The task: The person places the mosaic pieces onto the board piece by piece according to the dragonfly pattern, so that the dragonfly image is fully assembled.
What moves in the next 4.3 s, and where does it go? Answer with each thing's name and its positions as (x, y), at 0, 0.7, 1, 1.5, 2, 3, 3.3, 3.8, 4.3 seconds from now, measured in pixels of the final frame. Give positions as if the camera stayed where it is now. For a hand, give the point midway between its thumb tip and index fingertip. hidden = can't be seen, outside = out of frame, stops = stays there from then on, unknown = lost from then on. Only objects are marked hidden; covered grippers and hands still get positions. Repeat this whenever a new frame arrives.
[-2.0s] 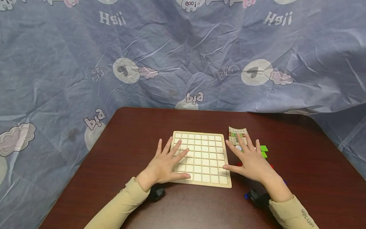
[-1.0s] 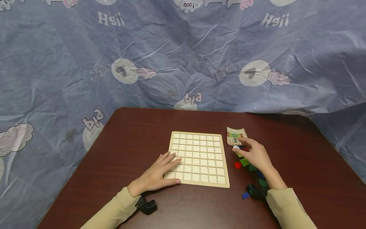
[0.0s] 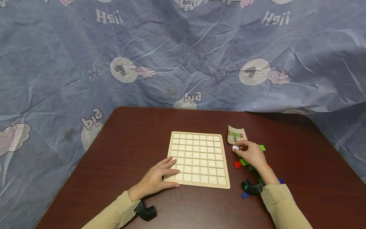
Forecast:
round white eye piece: (236, 148) (235, 145) (228, 142) (215, 138) (202, 139) (191, 144) stops
right hand: (238, 147) (238, 144) (232, 140) (218, 137) (205, 139) (194, 143) (194, 144) (193, 145) (198, 143)

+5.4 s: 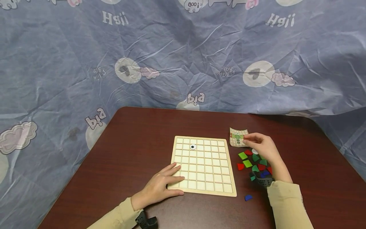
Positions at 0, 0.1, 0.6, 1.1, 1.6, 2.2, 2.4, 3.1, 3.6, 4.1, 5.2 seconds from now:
round white eye piece: (255, 152) (255, 152) (255, 152) (255, 151) (255, 151) (254, 150) (255, 150) (253, 147) (247, 143) (234, 142) (212, 140)
right hand: (248, 139) (250, 140) (258, 146) (259, 149) (259, 150) (258, 150) (257, 150) (257, 146) (250, 143) (238, 140) (214, 139)

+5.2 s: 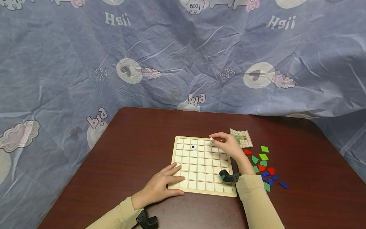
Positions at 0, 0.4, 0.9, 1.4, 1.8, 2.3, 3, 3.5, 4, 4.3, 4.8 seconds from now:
round white eye piece: (212, 140) (205, 143) (203, 146) stops
right hand: (215, 139) (209, 142) (206, 146) (206, 147) (207, 147) (206, 148) (208, 147) (222, 143) (242, 141) (254, 144) (259, 153)

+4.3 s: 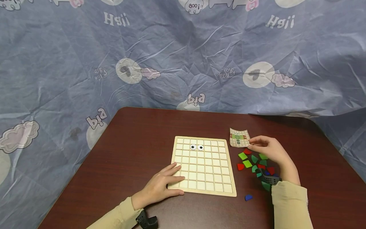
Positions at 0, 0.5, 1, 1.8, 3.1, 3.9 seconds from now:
right hand: (254, 144) (259, 152) (258, 158) (259, 156) (264, 157) (265, 157)

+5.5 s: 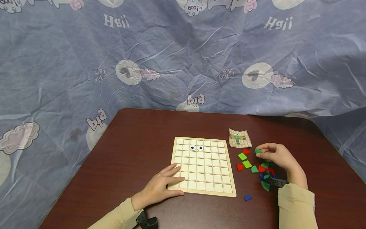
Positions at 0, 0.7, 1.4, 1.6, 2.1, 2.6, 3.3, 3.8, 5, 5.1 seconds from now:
green quarter-circle piece: (259, 151) (235, 139) (202, 145) (198, 147) (193, 153) stops
right hand: (261, 152) (239, 138) (208, 143) (205, 146) (199, 151) (198, 151) (198, 152) (198, 153) (229, 146) (235, 146)

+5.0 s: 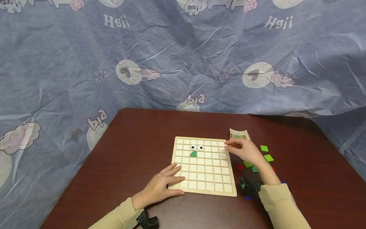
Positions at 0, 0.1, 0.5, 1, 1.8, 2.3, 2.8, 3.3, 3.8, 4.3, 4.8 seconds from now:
green quarter-circle piece: (266, 165) (266, 165) (266, 165) (266, 165) (266, 165) (265, 164) (264, 163) (264, 163) (265, 163) (263, 158) (254, 153)
right hand: (230, 146) (235, 146) (250, 144) (265, 152) (272, 162) (271, 163) (270, 162) (269, 164) (269, 162) (267, 157) (258, 151)

